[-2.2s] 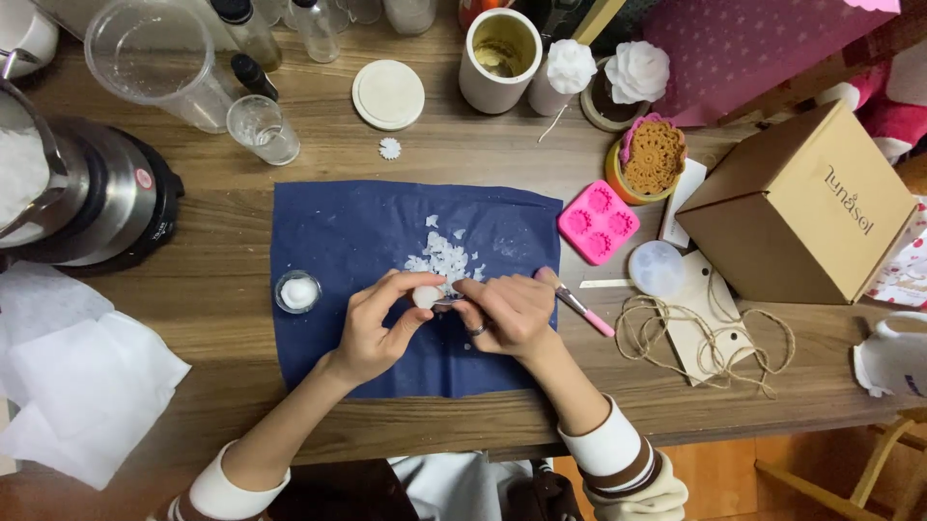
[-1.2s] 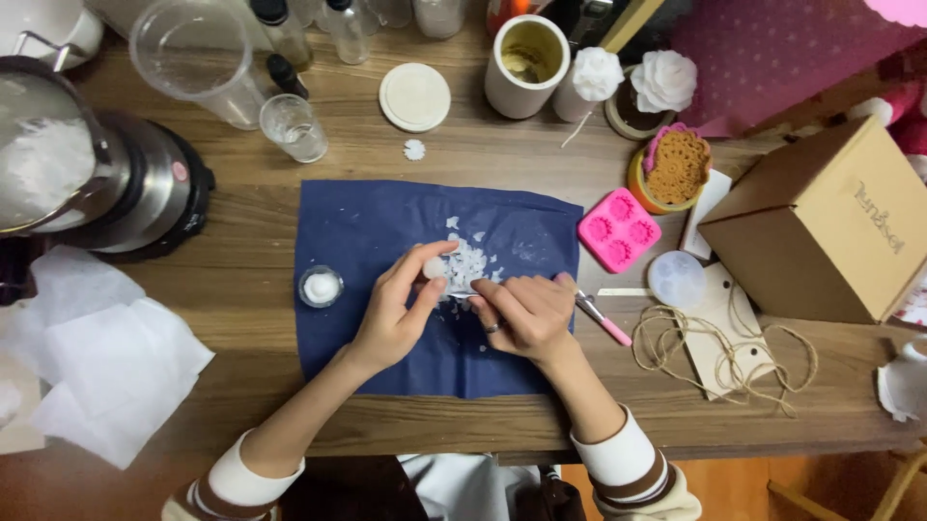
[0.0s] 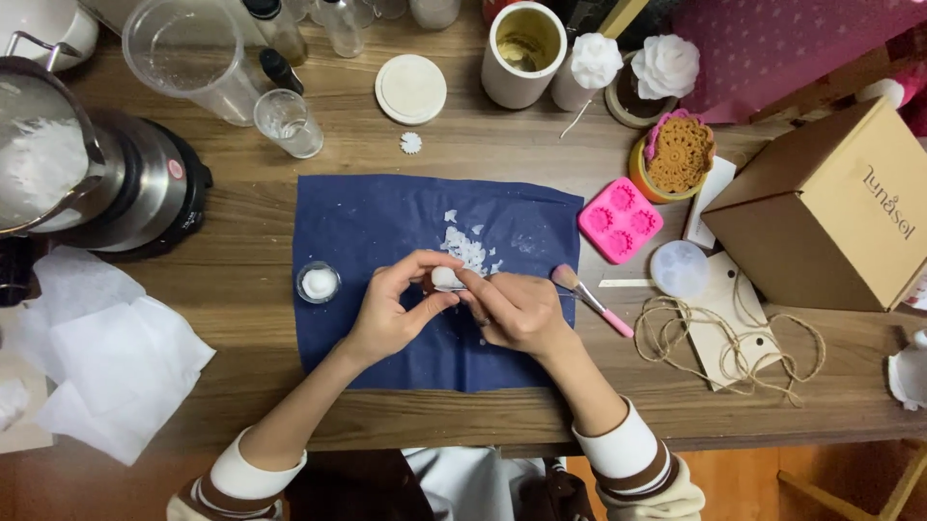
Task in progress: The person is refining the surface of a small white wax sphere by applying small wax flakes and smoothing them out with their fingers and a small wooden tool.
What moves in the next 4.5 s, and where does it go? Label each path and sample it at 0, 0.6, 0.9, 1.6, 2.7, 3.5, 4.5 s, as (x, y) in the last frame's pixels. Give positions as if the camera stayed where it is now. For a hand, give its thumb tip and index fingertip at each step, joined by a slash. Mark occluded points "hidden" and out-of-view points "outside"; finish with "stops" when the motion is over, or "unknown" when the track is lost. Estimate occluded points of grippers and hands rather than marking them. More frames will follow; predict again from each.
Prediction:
small white wax ball: (445, 278) (439, 294) (438, 297) (432, 297) (431, 284) (443, 269) (433, 279)
thin metal sculpting tool: (458, 291) (457, 305) (458, 306) (457, 299) (494, 288) (489, 291) (486, 287)
left hand: (460, 296)/(463, 265) (456, 302)/(452, 274) (459, 304)/(452, 277) (454, 296)/(446, 281) (452, 288)/(453, 267) (448, 281)/(458, 250) (437, 287)/(455, 260)
right hand: (469, 292)/(460, 277) (470, 303)/(463, 297) (471, 301)/(466, 294) (475, 298)/(468, 289) (472, 286)/(503, 303) (462, 296)/(508, 302) (467, 291)/(497, 295)

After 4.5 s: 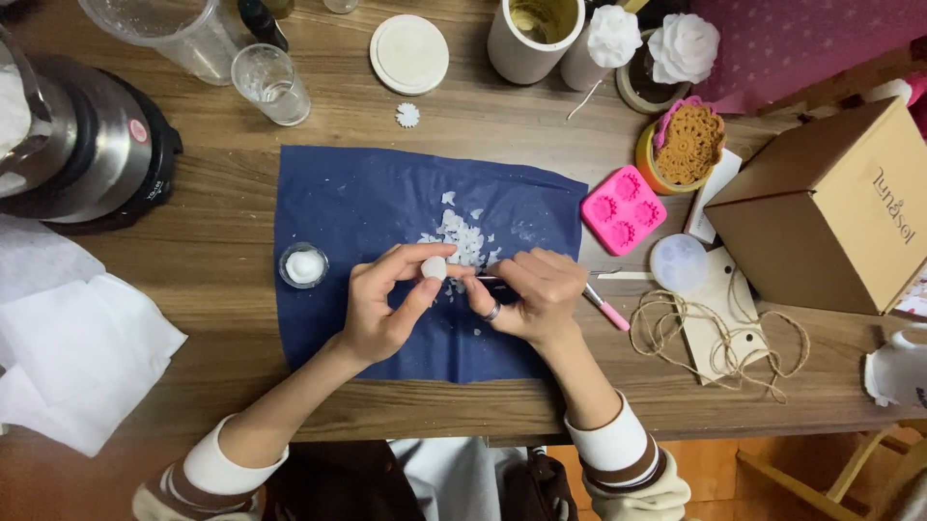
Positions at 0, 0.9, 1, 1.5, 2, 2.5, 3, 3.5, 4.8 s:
thin metal sculpting tool: (487, 276) (492, 272) (492, 272) (488, 270) (467, 275) (462, 282) stops
left hand: (438, 277)/(458, 248) (451, 277)/(458, 256) (450, 279)/(457, 258) (450, 277)/(457, 253) (451, 271)/(451, 250) (459, 279)/(442, 266) (447, 277)/(444, 259) (461, 280)/(466, 252) (463, 282)/(468, 264)
right hand: (467, 281)/(497, 285) (475, 274)/(499, 282) (475, 275)/(502, 284) (460, 282)/(501, 281) (476, 280)/(476, 276) (475, 286)/(476, 280) stops

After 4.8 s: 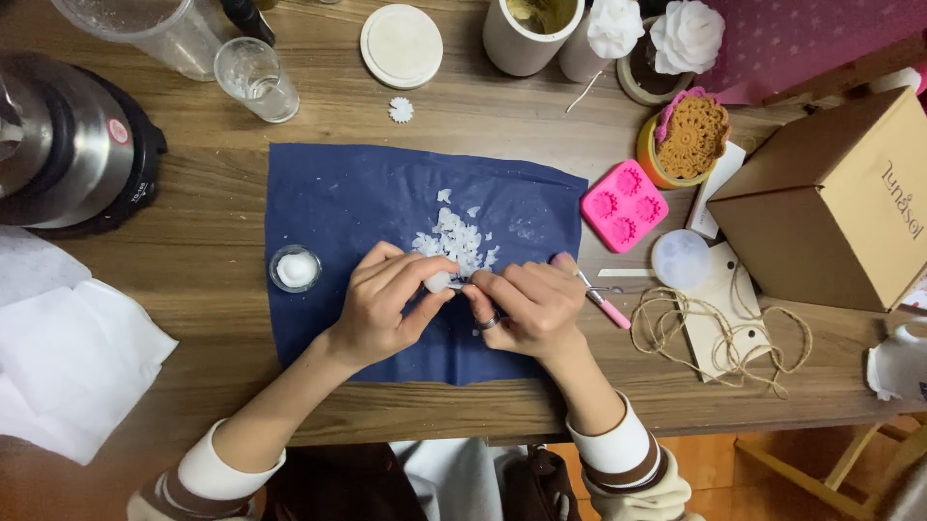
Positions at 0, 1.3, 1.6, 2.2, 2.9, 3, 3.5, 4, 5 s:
small white wax ball: (437, 281) (437, 277) (438, 280) (438, 291) (437, 291) (437, 287) (441, 286) (436, 281) (429, 307)
thin metal sculpting tool: (461, 285) (460, 286) (459, 289) (461, 290) (463, 293) (462, 289) (465, 288) (462, 285) (449, 302)
left hand: (458, 286)/(464, 266) (447, 284)/(450, 253) (447, 287)/(460, 260) (439, 298)/(461, 280) (423, 275)/(455, 305) (425, 279)/(459, 279) (443, 286)/(455, 271) (449, 296)/(460, 270) (419, 296)/(438, 322)
right hand: (473, 286)/(476, 287) (476, 285)/(476, 284) (474, 288)/(475, 286) (476, 287)/(476, 286) (475, 292)/(474, 290) (474, 288)/(473, 287) (479, 286)/(481, 287) (475, 285)/(475, 284) (460, 302)/(457, 296)

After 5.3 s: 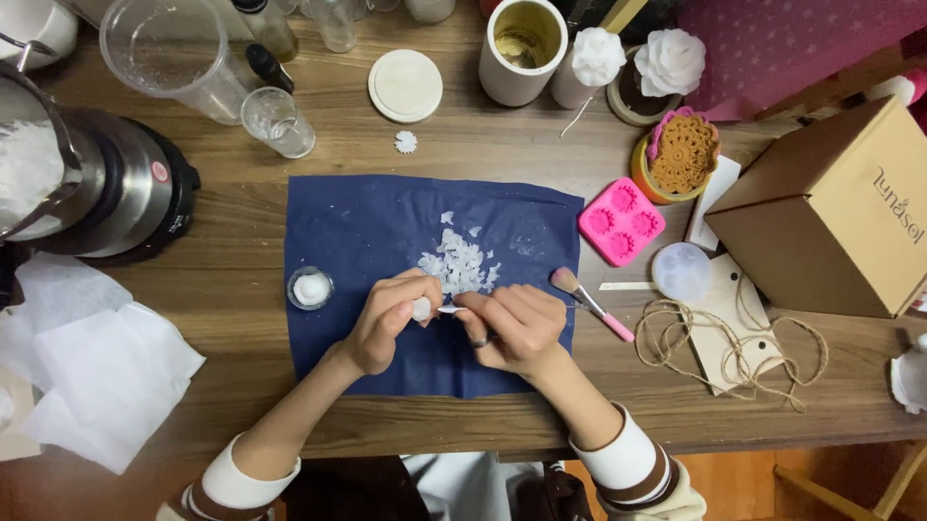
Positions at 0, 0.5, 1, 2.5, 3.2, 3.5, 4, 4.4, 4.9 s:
small white wax ball: (420, 308) (435, 297) (440, 282) (432, 272) (428, 287) (429, 291) (425, 289) (417, 274) (423, 260)
thin metal sculpting tool: (450, 310) (466, 343) (467, 326) (473, 324) (472, 322) (470, 325) (474, 321) (473, 302) (472, 297)
left hand: (410, 302)/(433, 322) (441, 306)/(453, 295) (443, 292)/(452, 272) (431, 281)/(445, 275) (452, 282)/(458, 294) (451, 286)/(455, 300) (450, 285)/(454, 295) (428, 268)/(451, 252) (428, 271)/(449, 247)
right hand: (461, 312)/(460, 303) (459, 304)/(447, 295) (465, 292)/(453, 290) (462, 289)/(461, 295) (461, 296)/(464, 296) (456, 305)/(457, 293) (467, 289)/(463, 290) (472, 281)/(470, 281) (461, 301)/(467, 284)

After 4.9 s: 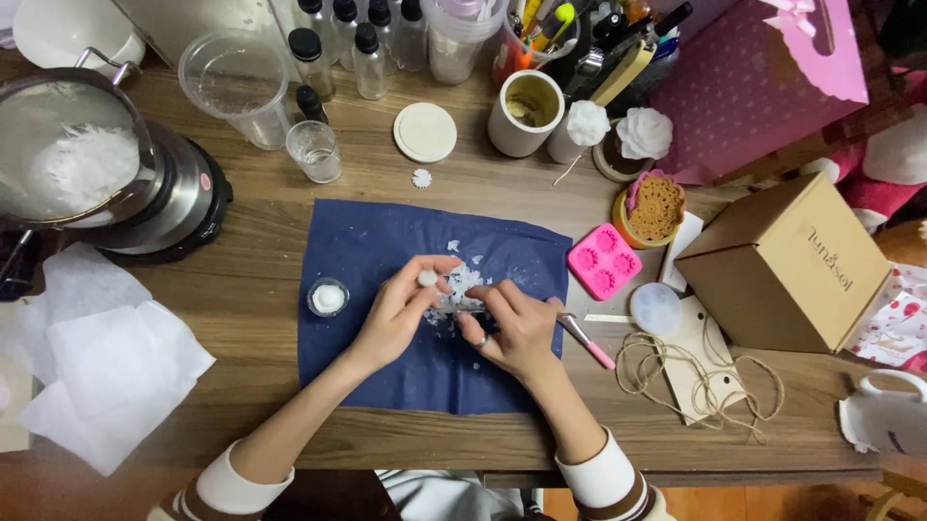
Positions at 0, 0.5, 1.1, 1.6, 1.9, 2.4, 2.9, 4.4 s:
small white wax ball: (427, 276) (442, 297) (449, 308) (446, 307) (447, 308) (446, 309) (432, 298) (435, 299)
thin metal sculpting tool: (472, 308) (463, 307) (460, 319) (459, 320) (459, 321) (459, 318) (465, 313) (470, 314)
left hand: (431, 287)/(451, 266) (460, 313)/(460, 288) (460, 312)/(468, 289) (470, 317)/(468, 292) (470, 317)/(471, 296) (466, 311)/(466, 296) (455, 305)/(451, 282) (457, 306)/(458, 279)
right hand: (463, 310)/(468, 298) (470, 309)/(469, 307) (468, 317)/(459, 326) (472, 319)/(467, 319) (473, 321)/(468, 319) (473, 318)/(466, 313) (476, 313)/(460, 320) (480, 308)/(473, 322)

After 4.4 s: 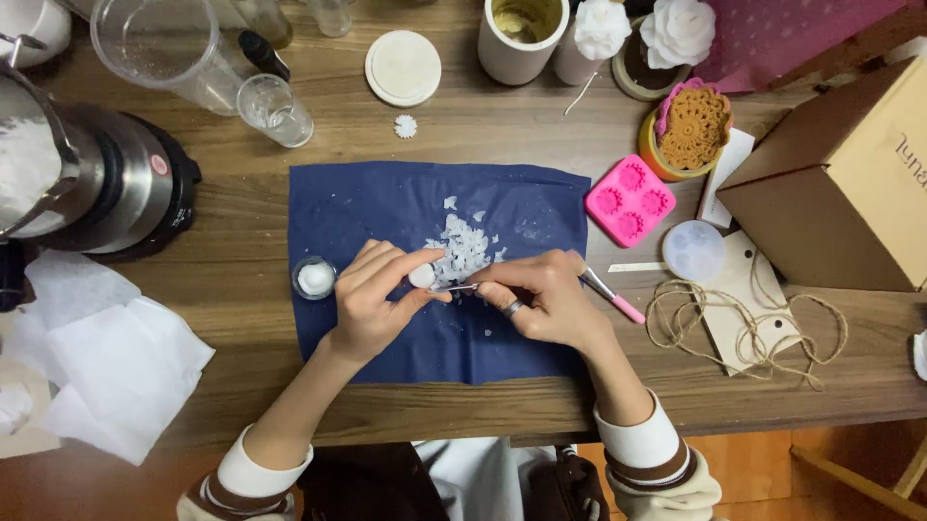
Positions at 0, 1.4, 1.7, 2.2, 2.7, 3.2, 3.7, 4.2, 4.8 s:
small white wax ball: (422, 275) (436, 289) (440, 294) (425, 285) (415, 276) (418, 263) (429, 276) (432, 276) (437, 283)
thin metal sculpting tool: (465, 287) (475, 283) (474, 280) (475, 281) (477, 280) (477, 268) (480, 271) (480, 273) (481, 281)
left hand: (447, 280)/(445, 249) (453, 293)/(465, 276) (454, 299)/(466, 282) (456, 290)/(457, 282) (440, 268)/(442, 282) (425, 264)/(436, 259) (451, 282)/(450, 257) (452, 278)/(454, 258) (457, 293)/(458, 272)
right hand: (476, 279)/(470, 294) (490, 275)/(487, 276) (493, 273)/(489, 272) (489, 283)/(494, 271) (486, 284)/(500, 273) (493, 270)/(502, 261) (492, 274)/(504, 266) (491, 276)/(506, 272) (490, 282)/(500, 279)

